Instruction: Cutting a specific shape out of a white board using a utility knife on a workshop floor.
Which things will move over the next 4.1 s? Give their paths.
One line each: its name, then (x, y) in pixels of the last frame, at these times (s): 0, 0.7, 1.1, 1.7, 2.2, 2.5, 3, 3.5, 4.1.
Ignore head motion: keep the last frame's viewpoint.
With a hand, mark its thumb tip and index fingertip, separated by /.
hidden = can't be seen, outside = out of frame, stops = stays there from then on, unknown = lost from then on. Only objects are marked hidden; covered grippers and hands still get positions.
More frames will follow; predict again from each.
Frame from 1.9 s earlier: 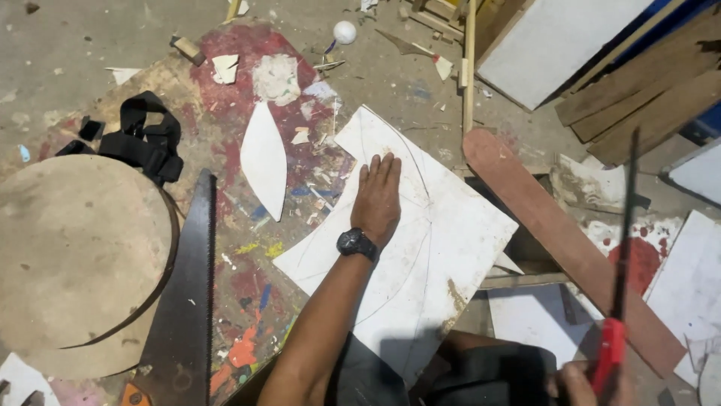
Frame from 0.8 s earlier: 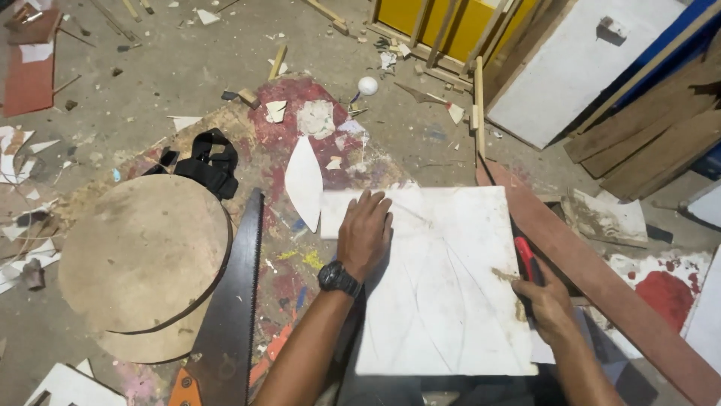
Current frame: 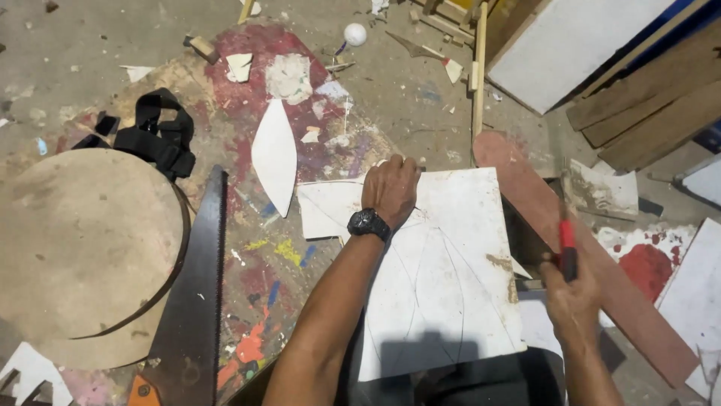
narrow saw with red handle: (564, 226) (473, 235) (455, 238) (459, 255) (447, 230) (452, 239) (441, 209) (453, 228) (463, 258)
left hand: (418, 169)/(411, 174) (414, 179)/(410, 186) (421, 180)/(414, 183) stops
right hand: (540, 261)/(549, 250) (480, 302)/(490, 266) (465, 302)/(474, 265) (469, 318)/(477, 285) (455, 282)/(457, 244) (459, 296)/(464, 259) (447, 254)/(452, 218) (459, 280)/(458, 244) (472, 314)/(471, 280)

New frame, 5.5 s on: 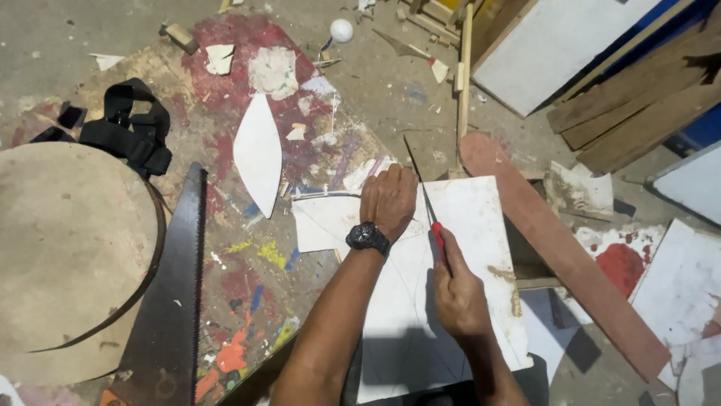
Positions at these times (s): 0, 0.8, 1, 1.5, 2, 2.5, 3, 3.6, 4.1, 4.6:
narrow saw with red handle: (433, 218) (445, 246) (447, 261) (439, 233) (461, 283) (430, 214) (446, 267) (433, 221) (452, 277) (430, 211)
right hand: (440, 262)/(445, 226) (458, 311)/(461, 274) (462, 320)/(464, 282) (449, 294)/(449, 256) (474, 356)/(473, 311) (438, 258)/(443, 222) (456, 323)/(459, 284) (440, 273)/(444, 236) (469, 346)/(470, 301) (436, 258)/(440, 221)

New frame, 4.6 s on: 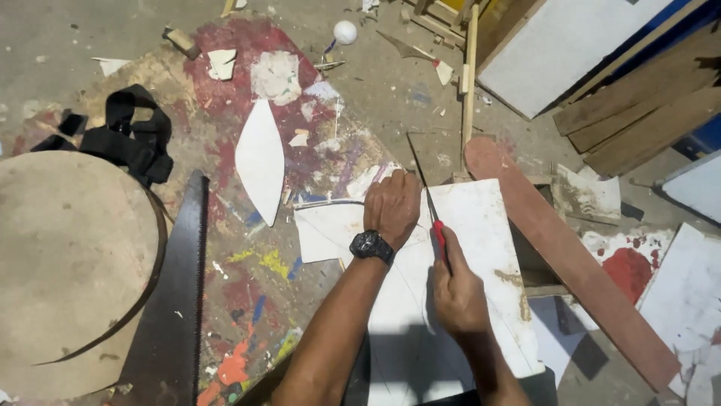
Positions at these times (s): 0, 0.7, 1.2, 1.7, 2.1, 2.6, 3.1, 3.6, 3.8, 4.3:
narrow saw with red handle: (434, 215) (458, 250) (467, 261) (459, 272) (448, 251) (447, 266) (440, 220) (463, 302) (444, 239) (439, 219)
right hand: (440, 264)/(444, 226) (475, 315)/(477, 278) (477, 328)/(482, 292) (473, 341)/(475, 304) (456, 306)/(457, 271) (459, 330)/(458, 286) (445, 269)/(442, 232) (463, 368)/(469, 317) (445, 289)/(447, 249) (444, 264)/(446, 228)

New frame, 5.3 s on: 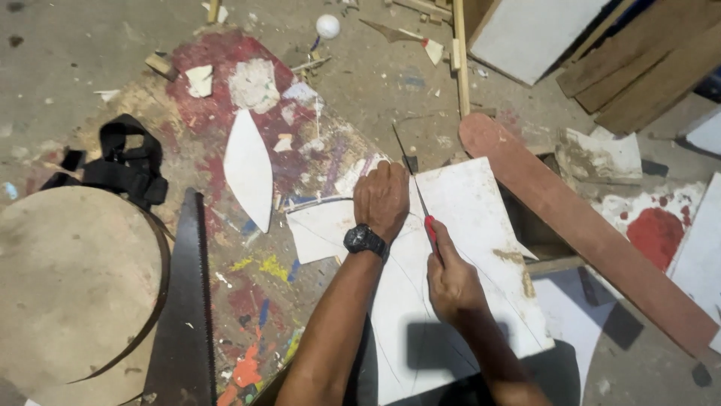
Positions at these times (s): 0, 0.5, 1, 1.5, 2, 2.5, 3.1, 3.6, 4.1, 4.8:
white board with pencil outlines: (429, 273) (432, 273) (428, 275) (433, 272) (431, 273) (433, 259) (429, 255) stops
narrow saw with red handle: (425, 210) (451, 270) (422, 211) (439, 248) (429, 222) (439, 247) (440, 242) (440, 230) (431, 210) (423, 195)
left hand: (397, 171)/(397, 185) (395, 171)/(396, 184) (399, 172)/(396, 184) (396, 172)/(398, 184) (393, 172)/(397, 184) (385, 168)/(391, 179) (402, 155)/(396, 165) (400, 149)/(392, 163) (397, 149)/(392, 163) (400, 147)/(392, 157)
right hand: (435, 261)/(434, 220) (467, 336)/(462, 292) (432, 265)/(430, 224) (454, 305)/(446, 263) (439, 275)/(438, 258) (453, 302)/(447, 265) (447, 302)/(456, 261) (454, 283)/(460, 252) (446, 267)/(441, 227) (435, 243)/(435, 203)

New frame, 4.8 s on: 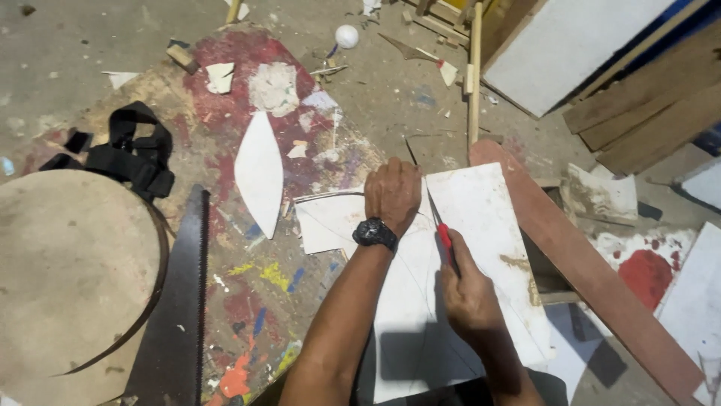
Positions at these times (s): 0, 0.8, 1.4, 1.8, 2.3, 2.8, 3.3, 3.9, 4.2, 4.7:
narrow saw with red handle: (438, 218) (440, 223) (437, 220) (456, 264) (433, 214) (452, 268) (433, 216) stops
right hand: (447, 268)/(448, 227) (450, 274)/(451, 236) (445, 263)/(447, 226) (469, 321)/(462, 283) (440, 253)/(443, 219) (462, 330)/(463, 291) (437, 256)/(445, 221) (442, 262)/(449, 232) (439, 257)/(448, 230) (441, 258)/(445, 227)

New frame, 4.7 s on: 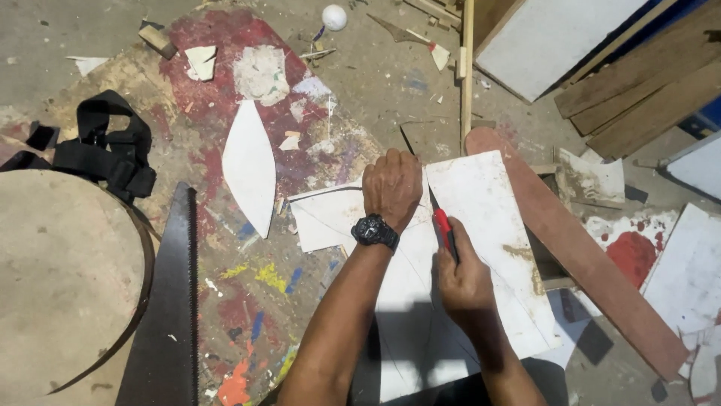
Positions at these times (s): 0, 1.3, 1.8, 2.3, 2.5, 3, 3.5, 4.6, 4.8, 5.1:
white board with pencil outlines: (437, 267) (440, 261) (439, 261) (442, 263) (445, 259) (443, 260) (449, 262) (445, 247) (443, 249) (444, 259)
narrow saw with red handle: (437, 208) (438, 207) (454, 259) (441, 215) (450, 236) (439, 209) (443, 212) (444, 204) (439, 206) (456, 240)
left hand: (414, 156)/(408, 171) (412, 151)/(407, 166) (405, 152)/(405, 170) (415, 151)/(410, 164) (410, 151)/(406, 166) (415, 150)/(407, 162) (401, 201)/(395, 196) (418, 191)/(408, 162) stops
right hand: (447, 253)/(449, 220) (442, 253)/(445, 220) (466, 314)/(470, 279) (449, 260)/(455, 223) (458, 293)/(463, 252) (446, 258)/(446, 218) (449, 259)/(450, 221) (452, 248)/(458, 213) (454, 248)/(460, 213) (467, 288)/(473, 249)

